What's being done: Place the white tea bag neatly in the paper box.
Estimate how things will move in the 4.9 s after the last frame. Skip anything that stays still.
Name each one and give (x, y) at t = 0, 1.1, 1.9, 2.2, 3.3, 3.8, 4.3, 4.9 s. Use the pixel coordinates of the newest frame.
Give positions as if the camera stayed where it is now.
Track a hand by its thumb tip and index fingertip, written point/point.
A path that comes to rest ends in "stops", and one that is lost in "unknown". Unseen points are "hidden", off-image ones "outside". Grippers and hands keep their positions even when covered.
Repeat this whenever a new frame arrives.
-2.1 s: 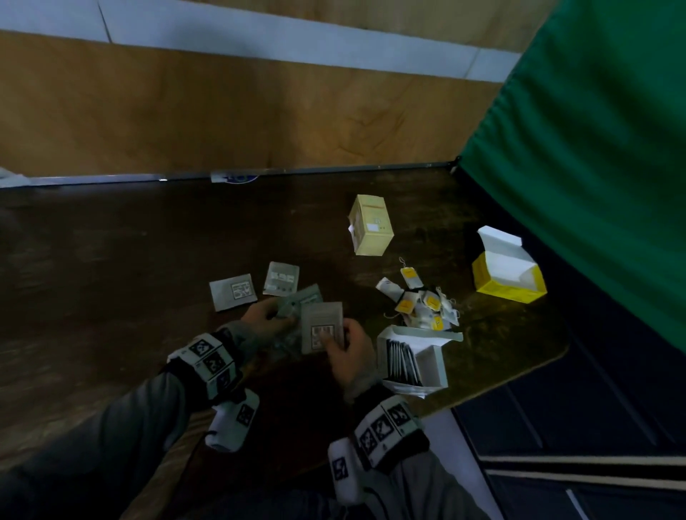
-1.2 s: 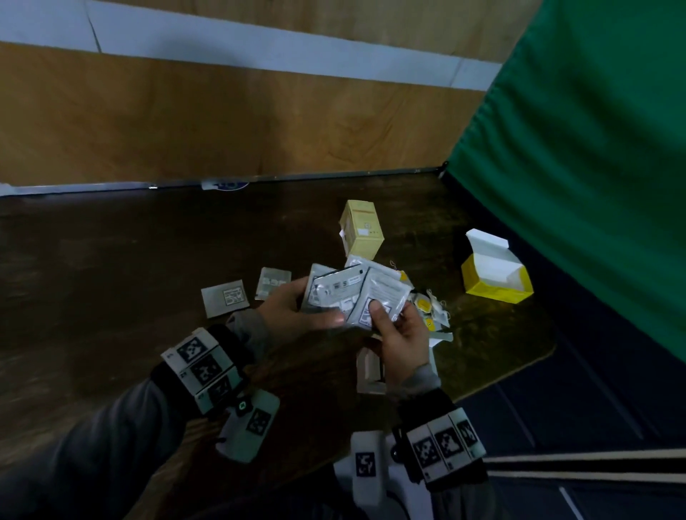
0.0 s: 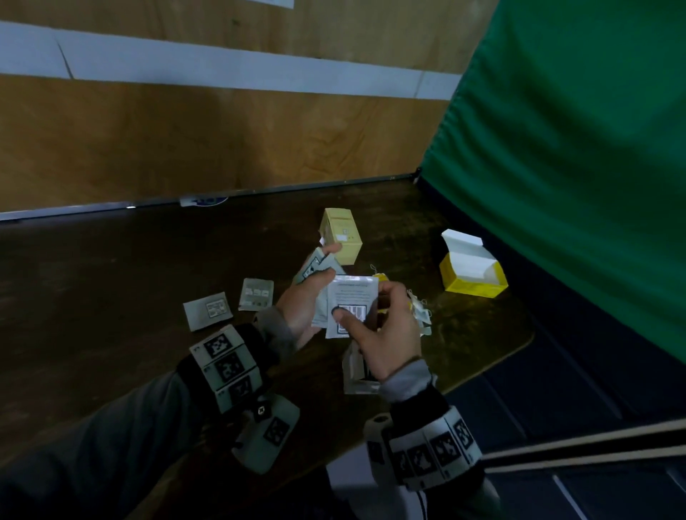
stack of silver tea sachets: (341, 299) (353, 323) (343, 333) (345, 338) (345, 323) (356, 315) (368, 307) (429, 350)
silver tea sachet with square label: (207, 311) (207, 311) (218, 300) (256, 282) hidden hidden hidden hidden
left hand: (336, 266)/(349, 249) (312, 301)/(306, 302) (225, 316)/(207, 299) (268, 297)/(245, 288) (338, 314)/(350, 318) unknown
right hand: (340, 307)/(368, 285) (330, 349)/(353, 297) (323, 354)/(341, 303) (322, 360)/(342, 308) unknown

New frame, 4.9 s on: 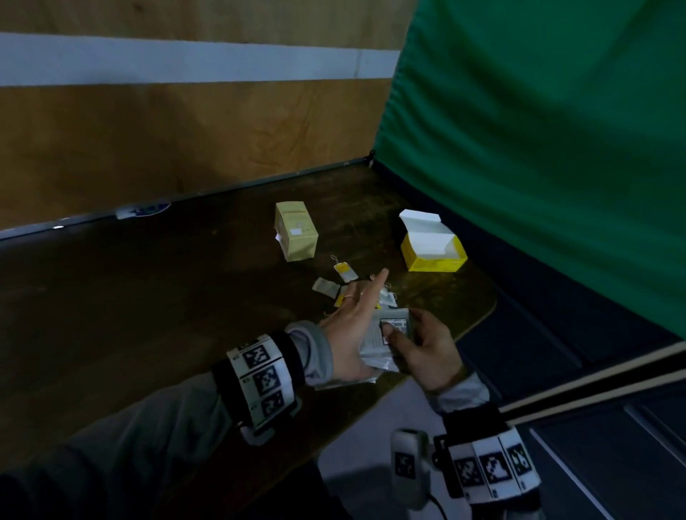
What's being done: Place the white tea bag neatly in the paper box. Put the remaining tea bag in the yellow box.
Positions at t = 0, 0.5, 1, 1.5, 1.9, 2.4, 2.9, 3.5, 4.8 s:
stack of silver tea sachets: (386, 337) (380, 335) (362, 345) (362, 346) hidden hidden hidden hidden hidden
grey paper tea box: (352, 377) (351, 339) (350, 339) (356, 346) (351, 354) (349, 358) (351, 358) (348, 356) (314, 270)
left hand: (384, 374)/(389, 267) (343, 386)/(373, 360) (336, 386)/(354, 351) (346, 389)/(373, 358) (344, 368)/(344, 309) (330, 373)/(346, 344) (324, 378)/(355, 352) (326, 373)/(334, 353) (310, 268)/(294, 240)
right hand: (384, 327)/(392, 313) (385, 337)/(394, 315) (364, 340)/(380, 317) (394, 336)/(400, 312) (375, 340)/(374, 329) (375, 374)/(370, 359) (379, 374)/(375, 366) (364, 385)/(371, 378) (384, 380)/(379, 376)

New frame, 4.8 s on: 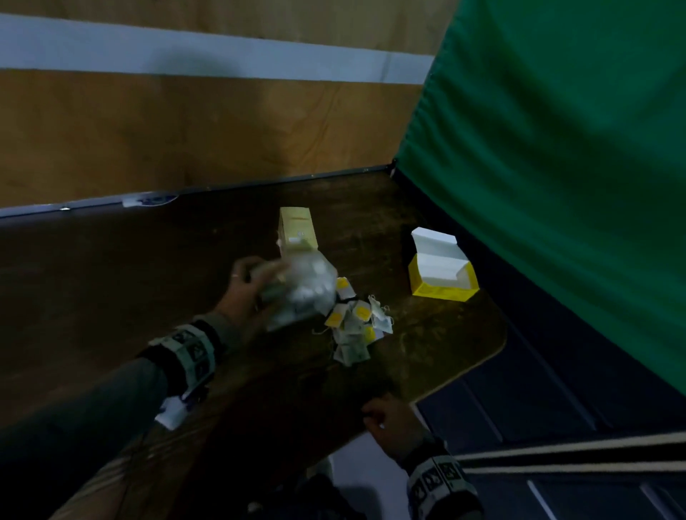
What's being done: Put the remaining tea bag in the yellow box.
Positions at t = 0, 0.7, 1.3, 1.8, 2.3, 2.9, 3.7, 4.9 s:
grey paper tea box: (299, 289) (258, 249) stops
open yellow box: (443, 273) (443, 269) (421, 293) (421, 303) stops
tea bag with yellow tag: hidden hidden hidden hidden (371, 359) (405, 331) (406, 291) (402, 309)
tea bag with yellow tag: hidden hidden hidden hidden (349, 345) (346, 307) (396, 289) hidden
left hand: (291, 289)/(281, 255) (313, 303)/(320, 277) (368, 331)/(365, 317) (355, 343)/(357, 324) (355, 349)/(345, 343) (349, 299)/(347, 297) (393, 275)/(391, 279) (358, 346)/(355, 330)
right hand: (363, 415)/(360, 408) (437, 288)/(431, 285) (403, 317)/(402, 325) (370, 341)/(371, 340) (367, 361)/(376, 359) (400, 333)/(404, 324) (404, 280)/(406, 287) (356, 363)/(359, 354)

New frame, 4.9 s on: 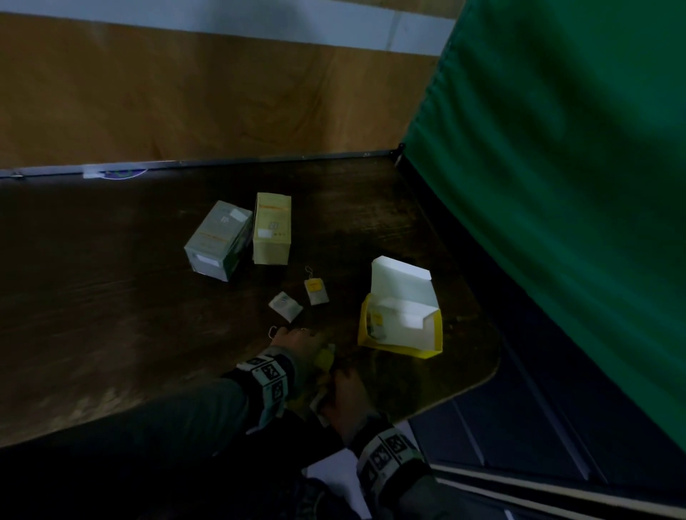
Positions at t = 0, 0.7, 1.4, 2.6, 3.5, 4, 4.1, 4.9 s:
tea bag with yellow tag: (320, 400) (337, 382) (406, 316) (392, 318) hidden hidden hidden hidden
tea bag with yellow tag: hidden (326, 349) (318, 329) (333, 329) (392, 313) (400, 328) (400, 328) hidden
tea bag with yellow tag: hidden (317, 388) (317, 388) (317, 388) (317, 388) (317, 388) (318, 387) (379, 321)
left hand: (318, 364)/(320, 343) (330, 349)/(324, 344) (319, 323)/(318, 312) (336, 322)/(334, 317) (342, 317)/(346, 312) (273, 362)/(283, 353) (273, 363)/(280, 351) (302, 345)/(305, 340)
right hand: (312, 383)/(321, 369) (338, 385)/(342, 390) (407, 316)/(413, 319) (420, 316)/(421, 313) (401, 310)/(406, 311) (346, 368)/(350, 359) (321, 390)/(331, 369) (385, 321)/(387, 330)

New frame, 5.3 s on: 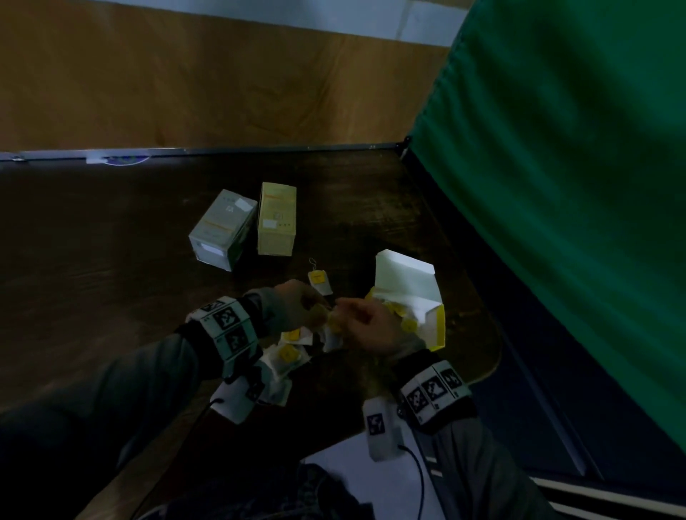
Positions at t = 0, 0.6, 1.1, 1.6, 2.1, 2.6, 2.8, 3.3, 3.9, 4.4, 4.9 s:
tea bag with yellow tag: (327, 322) (385, 309) (408, 319) (392, 318) hidden hidden hidden hidden hidden hidden hidden
tea bag with yellow tag: (296, 336) (296, 336) (296, 336) (296, 336) (292, 349) (323, 363) (321, 361) (387, 307) (383, 305) hidden hidden
tea bag with yellow tag: (286, 356) (286, 356) (286, 356) (286, 356) (286, 356) (290, 361) (290, 362) (294, 339) (331, 329) (408, 304) (409, 314)
left hand: (325, 314)/(325, 311) (386, 294)/(382, 291) (395, 310)/(393, 293) (273, 343)/(277, 333) (266, 355)/(271, 343) (290, 366)/(289, 340) (289, 362)/(290, 346) (300, 338)/(303, 333) (327, 318)/(329, 307) (329, 331)/(327, 319) (280, 354)/(285, 339)
right hand: (335, 314)/(336, 300) (431, 306)/(428, 301) (433, 316)/(426, 301) (340, 368)/(341, 352) (304, 358)/(296, 339) (330, 370)/(331, 351) (317, 362)/(320, 340) (383, 301)/(385, 298) (378, 293)/(380, 290) (408, 298)/(410, 295) (420, 312)/(413, 299)

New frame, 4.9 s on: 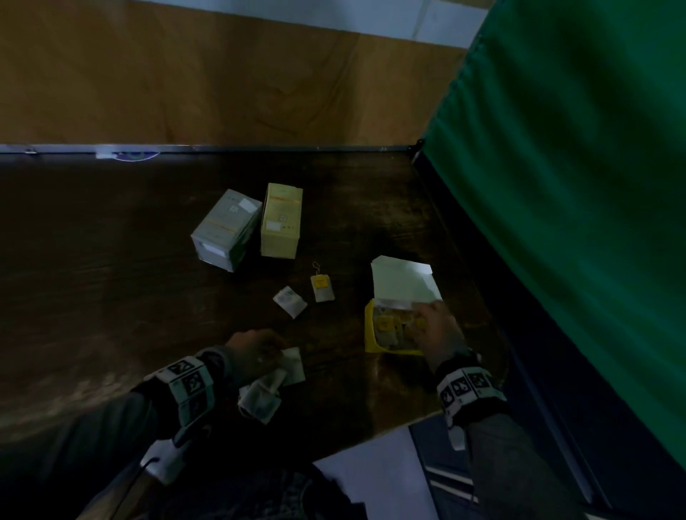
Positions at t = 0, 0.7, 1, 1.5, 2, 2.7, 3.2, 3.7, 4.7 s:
tea bag with yellow tag: (290, 366) (286, 364) (294, 370) (301, 371) (363, 339) (414, 318) (404, 325) (404, 325) hidden
tea bag with yellow tag: hidden hidden hidden (275, 360) (281, 350) (298, 349) (296, 350) (321, 334) (429, 319)
tea bag with yellow tag: hidden hidden hidden hidden (288, 326) (286, 375) stops
left hand: (278, 359)/(284, 344) (256, 397)/(266, 370) (258, 391)/(271, 341) (265, 369)/(267, 350) (278, 331)/(283, 328) (291, 363)/(297, 339) (264, 389)/(270, 348) (256, 374)/(254, 359) (265, 366)/(260, 351)
right hand: (424, 323)/(417, 309) (294, 387)/(284, 355) (301, 380)/(296, 359) (306, 374)/(305, 365) (364, 338)/(353, 335) (406, 315)/(417, 314) (327, 349)/(322, 333) (317, 341)/(317, 339) (420, 325)/(444, 307)

